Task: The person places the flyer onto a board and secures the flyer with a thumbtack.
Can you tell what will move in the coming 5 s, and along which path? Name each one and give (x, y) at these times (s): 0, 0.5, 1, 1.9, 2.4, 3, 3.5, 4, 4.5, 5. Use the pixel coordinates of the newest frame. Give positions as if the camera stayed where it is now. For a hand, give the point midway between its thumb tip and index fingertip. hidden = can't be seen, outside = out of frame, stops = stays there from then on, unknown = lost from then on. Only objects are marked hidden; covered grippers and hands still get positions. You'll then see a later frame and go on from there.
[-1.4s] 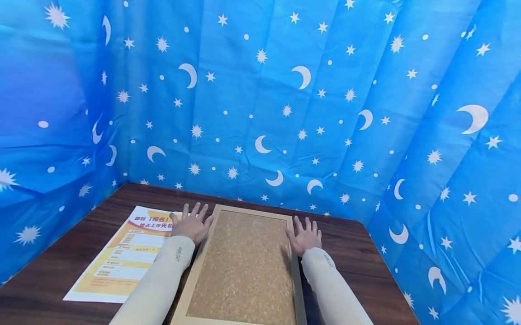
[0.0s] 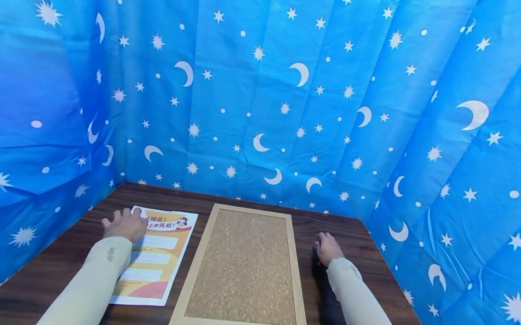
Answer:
orange and white flyer: (146, 253) (146, 253) (146, 253) (144, 253) (144, 252) (144, 250) (141, 246) (147, 238) (159, 233) (175, 235)
small thumbtack: hidden (318, 261) (318, 263) (317, 263) (318, 263) (317, 263) (318, 259) (319, 250) (316, 246) (314, 246)
left hand: (135, 215) (118, 224) (105, 231) (105, 239) unknown
right hand: (304, 238) (307, 252) (306, 257) (306, 259) (307, 260) (306, 259) (307, 256) (309, 249) (305, 246) (303, 246)

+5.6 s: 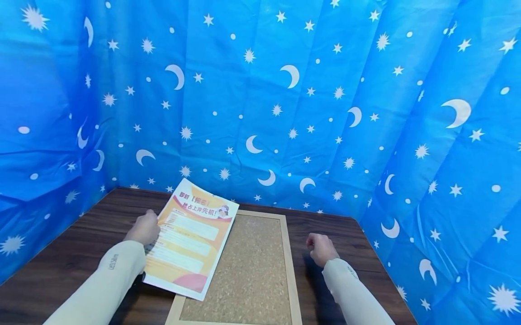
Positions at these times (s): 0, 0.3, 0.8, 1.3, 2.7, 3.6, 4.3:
orange and white flyer: (190, 239) (200, 244) (214, 250) (228, 254) (240, 259) stops
small thumbtack: (308, 246) (311, 246) (311, 244) (308, 240) (264, 230) (254, 224) (254, 220)
left hand: (145, 219) (155, 224) (173, 231) (189, 240) (197, 247) stops
right hand: (299, 247) (301, 246) (301, 244) (298, 240) (255, 231) (242, 222) (242, 220)

